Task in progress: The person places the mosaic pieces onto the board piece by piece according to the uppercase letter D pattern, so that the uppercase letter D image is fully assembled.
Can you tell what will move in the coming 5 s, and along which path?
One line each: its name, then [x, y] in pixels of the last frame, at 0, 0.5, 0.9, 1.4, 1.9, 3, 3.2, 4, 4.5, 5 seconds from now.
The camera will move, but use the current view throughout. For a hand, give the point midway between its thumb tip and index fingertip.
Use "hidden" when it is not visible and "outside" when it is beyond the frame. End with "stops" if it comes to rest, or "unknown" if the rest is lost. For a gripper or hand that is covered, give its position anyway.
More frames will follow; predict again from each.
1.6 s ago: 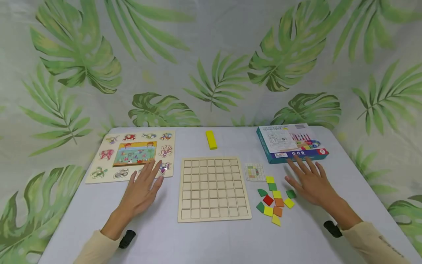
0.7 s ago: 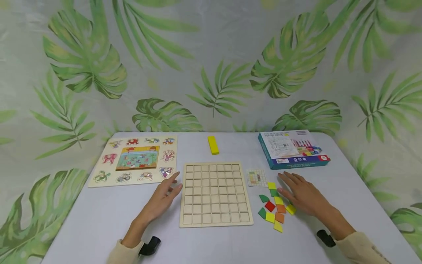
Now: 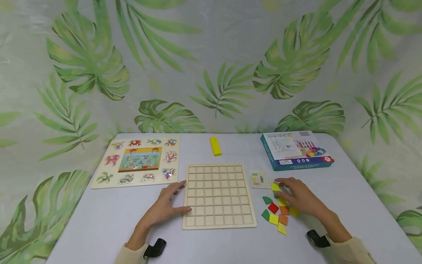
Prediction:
green square mosaic tile: [276, 194] [276, 194] [277, 194] [278, 194] [277, 192] [242, 178] [234, 173] [206, 175] [202, 175] [200, 177]
right hand: [276, 188] [279, 194] [279, 194] [278, 194] [277, 190] [245, 176] [238, 170] [210, 172] [206, 173] [204, 175]

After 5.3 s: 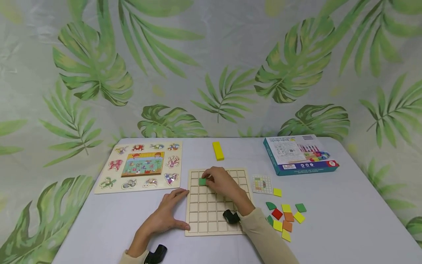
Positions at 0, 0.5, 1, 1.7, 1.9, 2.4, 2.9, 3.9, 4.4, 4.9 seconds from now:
right hand: [206, 179] [208, 180] [208, 181] [219, 183] [232, 185] [251, 191] [274, 194] [301, 201] [301, 206] [301, 208]

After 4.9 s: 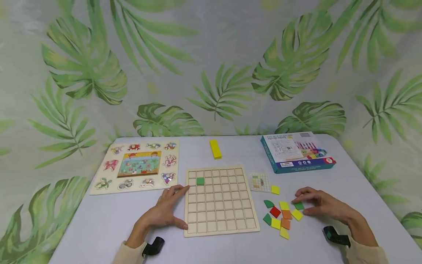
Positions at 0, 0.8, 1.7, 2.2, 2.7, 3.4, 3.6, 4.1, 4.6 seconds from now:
green square mosaic tile: [299, 206] [299, 205] [296, 204] [275, 194] [248, 186] [217, 178] [213, 180] [209, 182] [209, 182]
right hand: [298, 205] [297, 206] [294, 204] [275, 195] [250, 186] [220, 179] [215, 180] stops

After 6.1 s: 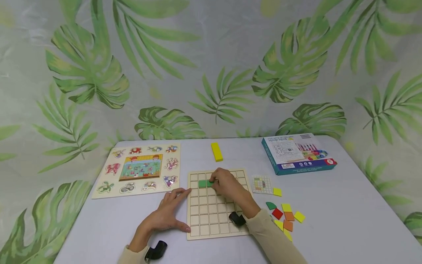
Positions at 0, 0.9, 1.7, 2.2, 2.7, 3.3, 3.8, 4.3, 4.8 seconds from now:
yellow square mosaic tile: [278, 191] [278, 191] [278, 191] [278, 191] [278, 192] [278, 193] [277, 192] [275, 189] [260, 187]
right hand: [214, 183] [234, 187] [269, 186] [278, 191] [278, 194] [278, 195] [277, 194] [275, 192] [261, 188]

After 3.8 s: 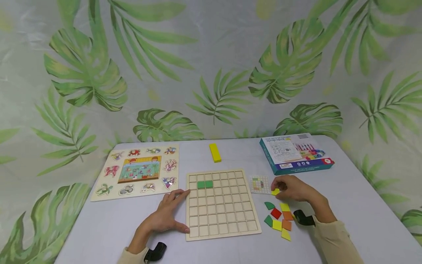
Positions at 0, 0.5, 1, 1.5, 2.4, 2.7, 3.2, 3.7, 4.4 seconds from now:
yellow square mosaic tile: [276, 191] [273, 189] [259, 186] [243, 183] [221, 186] [217, 184] stops
right hand: [276, 194] [273, 191] [260, 188] [246, 184] [223, 187] [220, 185] [219, 185] [221, 187] [250, 201]

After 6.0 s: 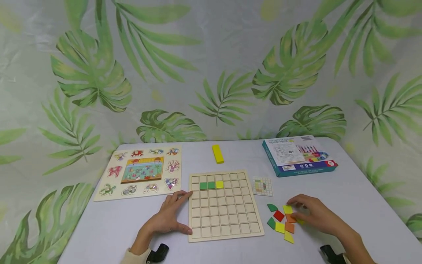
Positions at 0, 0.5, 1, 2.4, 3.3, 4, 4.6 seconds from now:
yellow square mosaic tile: [288, 210] [288, 210] [288, 210] [235, 194] [207, 190] [204, 193] [204, 194]
right hand: [290, 210] [289, 209] [288, 209] [237, 191] [212, 187] [208, 191] [209, 192]

